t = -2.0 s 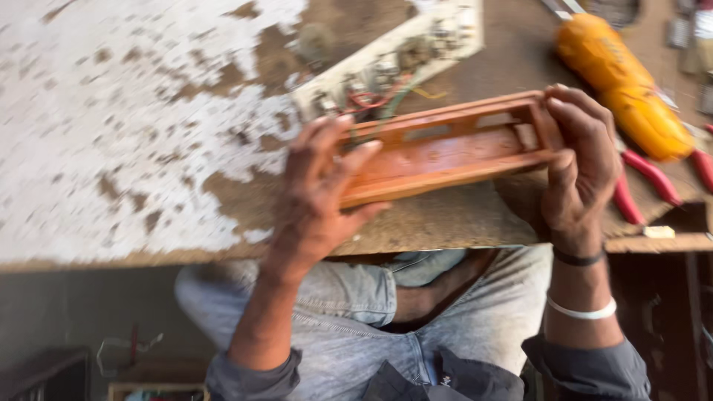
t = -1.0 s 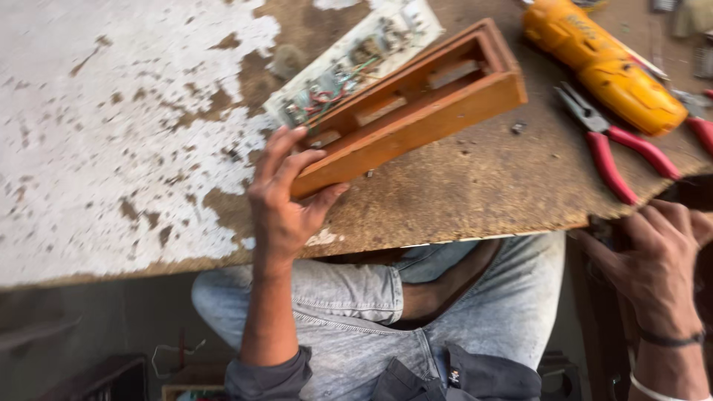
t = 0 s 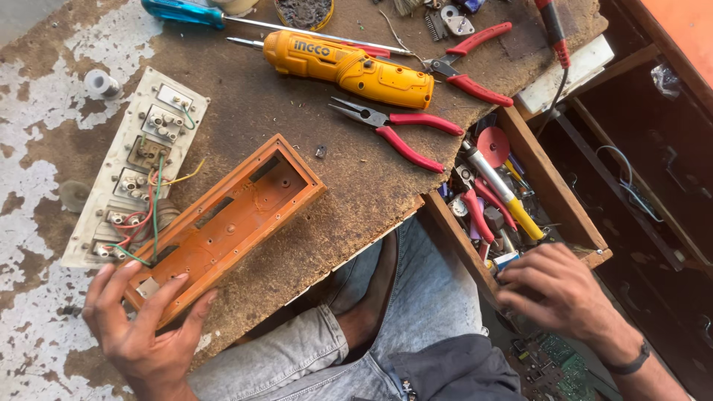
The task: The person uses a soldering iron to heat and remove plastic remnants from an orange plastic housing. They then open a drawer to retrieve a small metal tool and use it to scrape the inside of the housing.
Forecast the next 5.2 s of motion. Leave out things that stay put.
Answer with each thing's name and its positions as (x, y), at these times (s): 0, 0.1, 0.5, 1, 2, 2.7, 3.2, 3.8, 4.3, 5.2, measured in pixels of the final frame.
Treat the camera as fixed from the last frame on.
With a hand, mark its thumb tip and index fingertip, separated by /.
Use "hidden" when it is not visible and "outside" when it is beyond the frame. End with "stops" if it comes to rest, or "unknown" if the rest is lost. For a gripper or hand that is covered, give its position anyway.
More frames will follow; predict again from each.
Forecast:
wooden drawer: (513, 206) (515, 206) (510, 206) (513, 220) (513, 220) (513, 220) (513, 220) (509, 212) (521, 234) (521, 244)
small red-handled cutters: (479, 200) (479, 200) (479, 200) (479, 200) (479, 200) (482, 158) (496, 193) (536, 288) stops
blue matchbox: (507, 261) (505, 262) (503, 267) (549, 335) stops
yellow and silver tool: (504, 192) (504, 192) (504, 192) (494, 187) (499, 185) (567, 142) stops
left hand: (214, 296)/(179, 281) (216, 297)/(181, 280) (207, 305)/(169, 282) (201, 308)/(166, 286) (222, 299)/(191, 281) (503, 211)/(509, 174) (529, 281)/(507, 231) (550, 316)/(519, 272) (555, 341)/(537, 337) (561, 353)/(547, 353)
right hand: (500, 303)/(505, 283) (502, 285)/(505, 272) (503, 278)/(504, 268) (526, 236)/(527, 228) (502, 238)/(500, 218) (522, 224)/(521, 207) (509, 230)/(509, 197) (557, 200)/(572, 181) (589, 254)/(587, 245) (593, 248)/(606, 221)

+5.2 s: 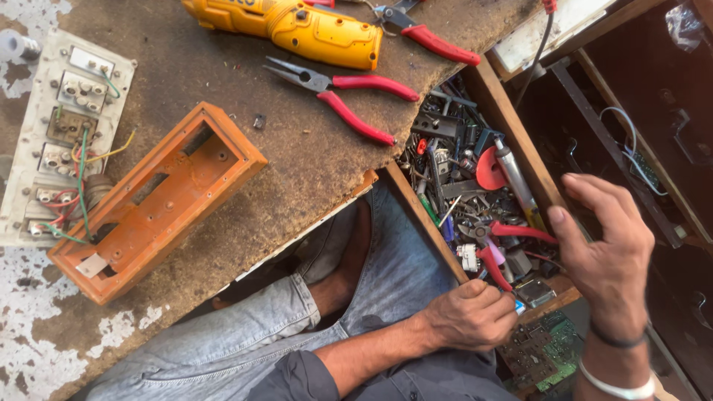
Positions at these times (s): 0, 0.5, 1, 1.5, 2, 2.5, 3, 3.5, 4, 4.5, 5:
wooden drawer: (485, 206) (489, 216) (474, 192) stops
left hand: (509, 318)/(495, 318) (513, 339)/(497, 315) (499, 303)/(482, 267) (454, 208)/(429, 159) (445, 179)/(427, 124) (436, 163)/(430, 129) (431, 150)/(432, 132) (436, 142)/(429, 105) (450, 144)/(442, 115) (440, 145)/(434, 102) (440, 139)/(437, 109)
right hand: (545, 213)/(562, 183) (435, 178)/(419, 147) (459, 190)/(462, 184) (448, 163)/(459, 158) (464, 113)/(463, 100) (461, 123)/(458, 111) (462, 124)/(461, 109) (451, 146)/(444, 118) (464, 138)/(464, 131) (455, 149)/(455, 114) (454, 143)/(461, 130)

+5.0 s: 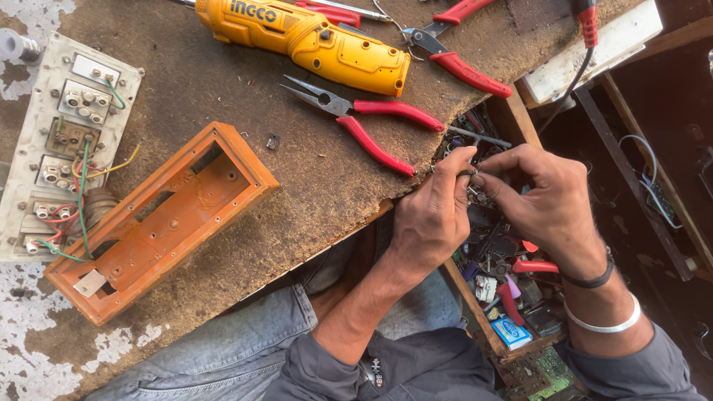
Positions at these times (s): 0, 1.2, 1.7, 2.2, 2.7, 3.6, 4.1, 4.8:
orange plastic housing: (162, 222) (162, 222) (162, 222) (162, 222) (162, 222) (162, 222) (162, 222) (149, 230)
wooden drawer: (499, 236) (499, 236) (499, 236) (499, 236) (499, 236) (514, 220) (501, 197) hidden
small metal wire piece: (470, 172) (484, 185) (475, 178) (484, 180) hidden hidden hidden hidden
left hand: (466, 176)/(467, 146) (477, 197)/(469, 160) (472, 181)/(463, 148) (476, 191)/(472, 163) (487, 178)/(478, 164) (499, 263)/(492, 239) (167, 290)/(142, 282) (74, 289)/(35, 264)
right hand: (478, 178)/(488, 165) (498, 185)/(493, 187) (484, 177)/(493, 176) (501, 178)/(497, 179) (576, 137)/(575, 128) (619, 220)/(611, 214) (568, 208)/(555, 195) (152, 256)/(133, 249)

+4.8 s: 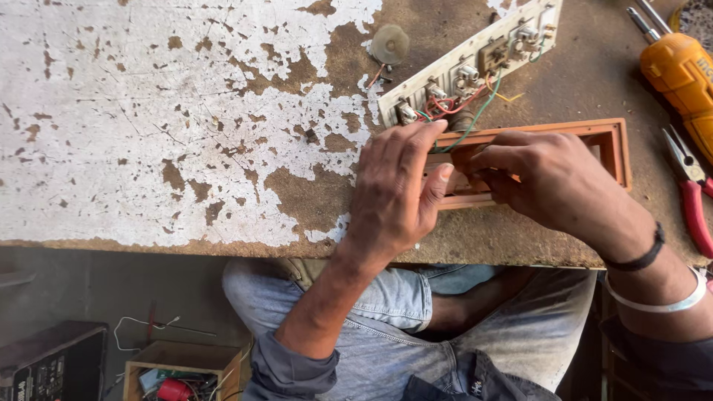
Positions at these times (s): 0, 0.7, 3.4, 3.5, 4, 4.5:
orange plastic housing: (507, 165) (507, 169) (517, 156) (517, 162) (524, 176) (523, 174)
red and black soldering iron: hidden hidden hidden outside (589, 178) (585, 184)
left hand: (453, 167)/(438, 121) (441, 163)/(435, 116) (445, 161)/(448, 134) (439, 159)/(443, 135) (441, 165)/(444, 139) (444, 165)/(446, 136)

